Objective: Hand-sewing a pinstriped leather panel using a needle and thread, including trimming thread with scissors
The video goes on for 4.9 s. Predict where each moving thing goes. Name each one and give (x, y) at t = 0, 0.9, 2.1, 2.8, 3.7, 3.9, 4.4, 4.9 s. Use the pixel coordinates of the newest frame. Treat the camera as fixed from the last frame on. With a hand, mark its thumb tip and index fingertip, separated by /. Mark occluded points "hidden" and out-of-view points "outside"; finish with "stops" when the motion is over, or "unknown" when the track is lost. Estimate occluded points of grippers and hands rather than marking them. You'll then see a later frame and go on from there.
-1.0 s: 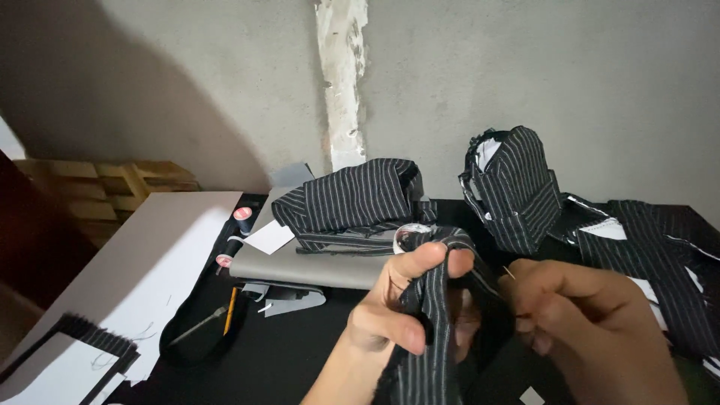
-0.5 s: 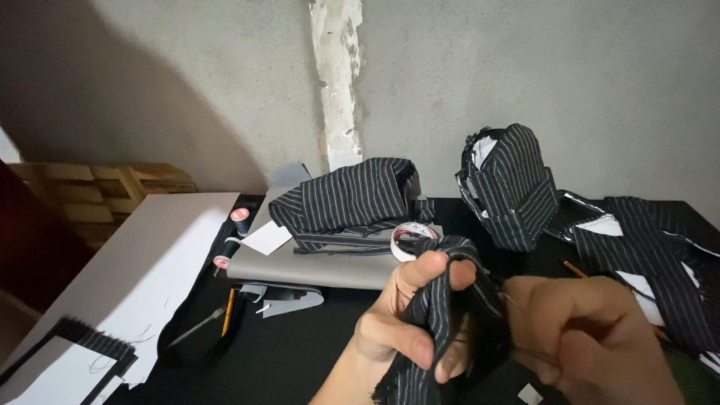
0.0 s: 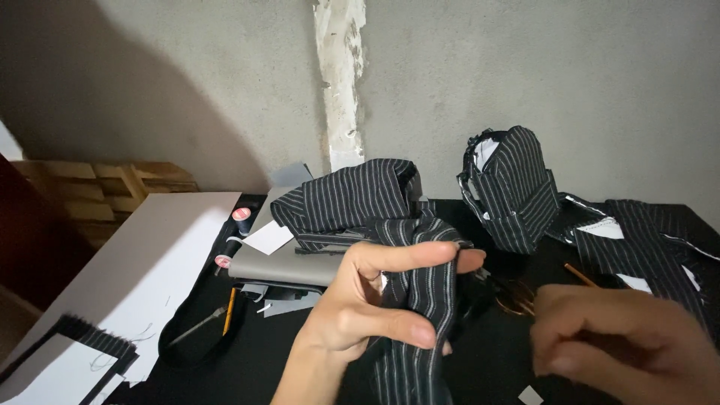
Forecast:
black pinstriped fabric panel: (419, 306) (425, 304) (410, 301) (417, 300) (426, 300) (428, 298) (430, 299) (437, 302)
sewing needle with thread: (501, 289) (490, 278) (511, 291) hidden (478, 296) (478, 294) (481, 291) (471, 299)
left hand: (435, 338)/(455, 250) (442, 337)/(463, 253) (422, 320)/(439, 236) (436, 312)/(451, 228) (463, 317)/(474, 240) (463, 314)/(476, 240) (464, 313)/(480, 243) (471, 316)/(487, 246)
right hand: (550, 349)/(537, 366) (472, 316)/(454, 306) (529, 289)/(513, 279) (569, 269)/(519, 233) (512, 308)/(487, 294) (511, 310)/(491, 287) (505, 304)/(492, 287) (499, 301)/(484, 302)

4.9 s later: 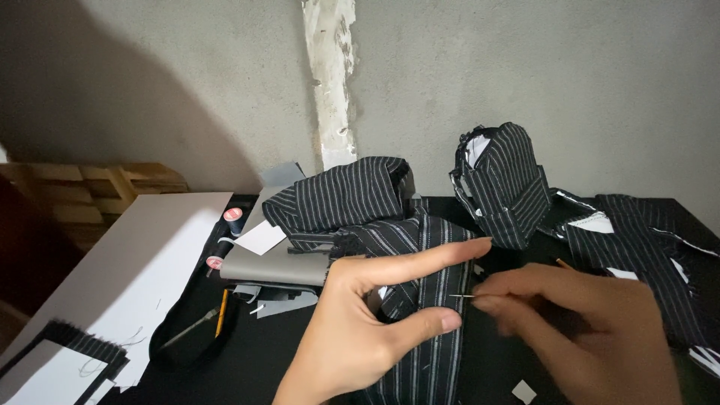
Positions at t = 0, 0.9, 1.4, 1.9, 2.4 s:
black pinstriped fabric panel: (428, 299) (410, 292) (389, 294) (396, 294) (396, 293)
sewing needle with thread: (462, 296) (446, 344) (438, 368) (432, 331) hidden
left hand: (461, 313)/(477, 243) (426, 325)/(436, 236) (396, 314)/(404, 224) (410, 311)/(419, 223) (409, 310)/(419, 225)
right hand: (491, 297)/(476, 298) outside/(391, 401) (462, 374)/(491, 387) (442, 323)/(439, 340) (438, 327)/(435, 336)

